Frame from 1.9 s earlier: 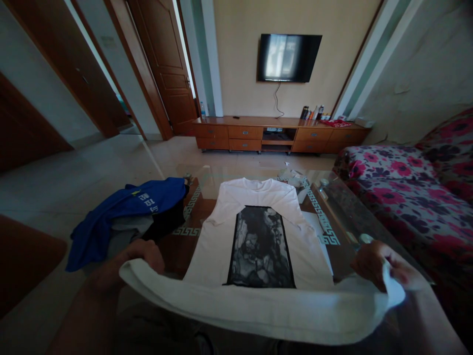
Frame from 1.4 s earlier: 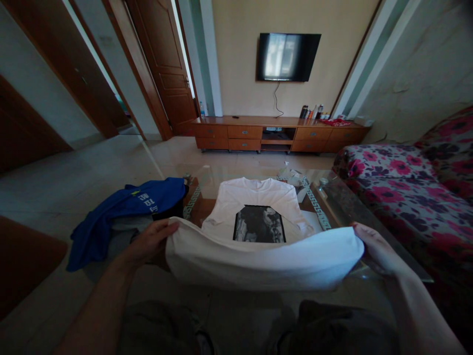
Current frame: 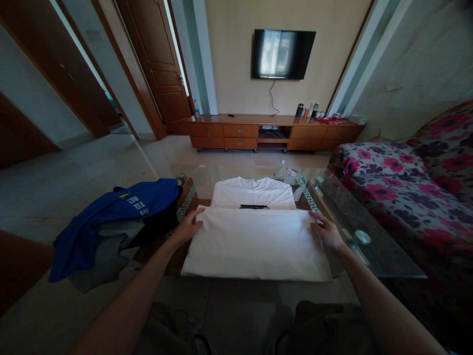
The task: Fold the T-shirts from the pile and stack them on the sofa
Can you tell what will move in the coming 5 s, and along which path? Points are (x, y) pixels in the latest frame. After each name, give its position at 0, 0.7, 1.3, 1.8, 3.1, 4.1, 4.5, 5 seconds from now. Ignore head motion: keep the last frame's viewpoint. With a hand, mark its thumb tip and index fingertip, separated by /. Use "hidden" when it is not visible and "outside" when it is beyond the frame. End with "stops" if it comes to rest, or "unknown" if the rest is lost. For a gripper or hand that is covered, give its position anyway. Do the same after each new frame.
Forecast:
left hand: (203, 222)/(204, 210) (206, 220)/(205, 207) (217, 223)/(219, 213) (203, 246)/(196, 244) (201, 240)/(207, 240) (203, 240)/(202, 245) (201, 241)/(199, 247) (223, 245)/(227, 241)
right hand: (312, 223)/(311, 214) (306, 224)/(307, 210) (292, 225)/(292, 215) (303, 238)/(311, 231) (321, 238)/(326, 244) (320, 232)/(319, 235) (314, 241)/(316, 246) (290, 238)/(285, 230)

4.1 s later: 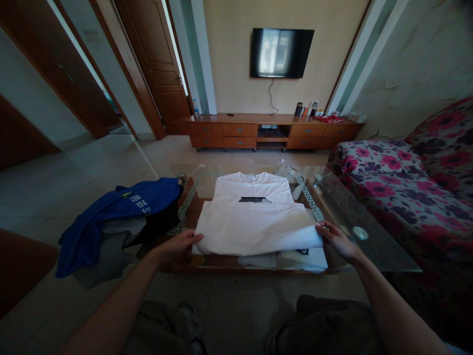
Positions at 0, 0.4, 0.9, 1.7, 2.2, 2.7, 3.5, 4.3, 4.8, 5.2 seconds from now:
white T-shirt with dark print: (254, 218) (255, 218) (253, 218) (253, 217) (254, 218) (254, 218) (253, 219) (257, 228) (256, 250) (256, 239)
left hand: (204, 236)/(204, 242) (203, 238)/(201, 244) (224, 241)/(228, 238) (242, 264)/(247, 240) (208, 219)/(203, 210) (212, 217)/(213, 210) (207, 211)/(209, 208) (164, 250)/(170, 231) (154, 299)/(163, 298) (186, 257)/(187, 261)
right hand: (318, 228)/(317, 231) (313, 237)/(314, 242) (289, 234)/(284, 226) (263, 261)/(258, 239) (302, 219)/(309, 211) (299, 217)/(297, 213) (298, 213)/(298, 209) (360, 247)/(341, 227) (390, 282)/(385, 288) (331, 243)/(324, 246)

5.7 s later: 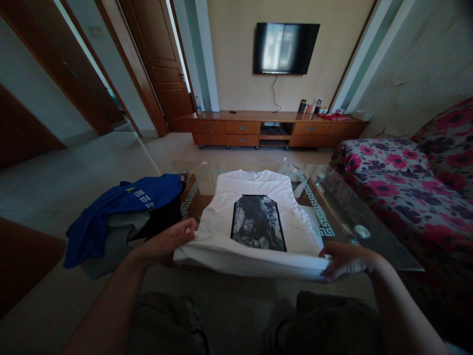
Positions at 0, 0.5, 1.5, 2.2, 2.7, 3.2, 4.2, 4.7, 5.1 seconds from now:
left hand: (195, 237)/(196, 234) (187, 269)/(196, 259) (210, 219)/(210, 214) (209, 220)/(212, 213) (211, 216)/(210, 204) (211, 218)/(204, 203) (202, 228)/(203, 221) (203, 241)/(206, 232) (245, 268)/(254, 262)
right hand: (332, 282)/(320, 262) (336, 283)/(319, 267) (309, 216)/(309, 216) (305, 218)/(304, 218) (304, 219)/(303, 213) (303, 220)/(309, 206) (319, 246)/(314, 229) (316, 247)/(312, 235) (275, 260)/(268, 258)

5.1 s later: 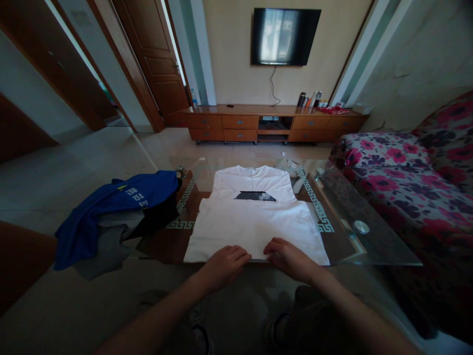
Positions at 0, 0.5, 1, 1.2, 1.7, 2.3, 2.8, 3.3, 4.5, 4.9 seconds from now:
left hand: (242, 267)/(253, 261) (238, 260)/(250, 250) (240, 253)/(247, 248) (241, 253)/(246, 249) (244, 250)/(244, 249) (242, 252)/(242, 255) (240, 260)/(242, 259) (239, 258)/(241, 260) (205, 217)/(210, 209) (206, 216)/(209, 205)
right hand: (274, 259)/(266, 256) (268, 258)/(264, 258) (267, 249)/(266, 250) (259, 260)/(256, 245) (258, 252)/(253, 246) (258, 252)/(256, 252) (259, 260)/(254, 252) (258, 257)/(254, 255) (303, 213)/(303, 210) (302, 213)/(301, 210)

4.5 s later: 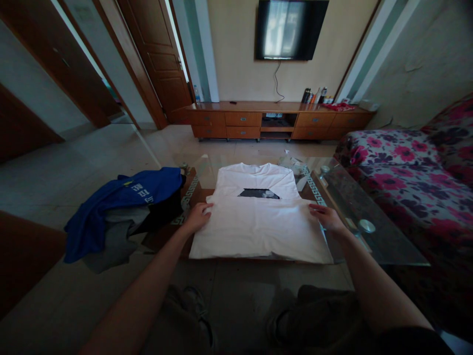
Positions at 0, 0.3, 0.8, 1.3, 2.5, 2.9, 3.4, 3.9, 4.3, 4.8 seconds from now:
left hand: (210, 214)/(214, 205) (211, 213)/(213, 202) (207, 204)/(211, 192) (217, 211)/(217, 200) (249, 220)/(250, 207) (235, 211)/(232, 198) (224, 212)/(222, 198) (236, 229)/(237, 213) (222, 225)/(220, 211) (213, 198)/(213, 192)

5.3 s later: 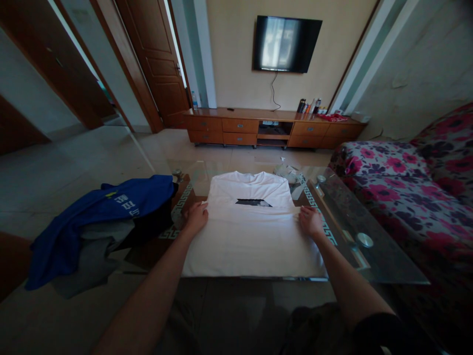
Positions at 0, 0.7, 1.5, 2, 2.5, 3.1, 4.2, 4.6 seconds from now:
white T-shirt with dark print: (253, 226) (252, 226) (251, 225) (250, 230) (251, 228) (256, 239) stops
left hand: (205, 211)/(208, 204) (224, 216)/(224, 205) (217, 203)/(212, 195) (216, 180)/(212, 176) (219, 179)/(220, 178) (204, 210)/(206, 208) (203, 257)/(210, 255) (208, 217)/(204, 217)
right hand: (302, 213)/(301, 209) (277, 218)/(279, 205) (290, 204)/(295, 199) (283, 180)/(287, 178) (279, 179)/(281, 179) (308, 217)/(308, 216) (292, 267)/(290, 263) (300, 216)/(303, 213)

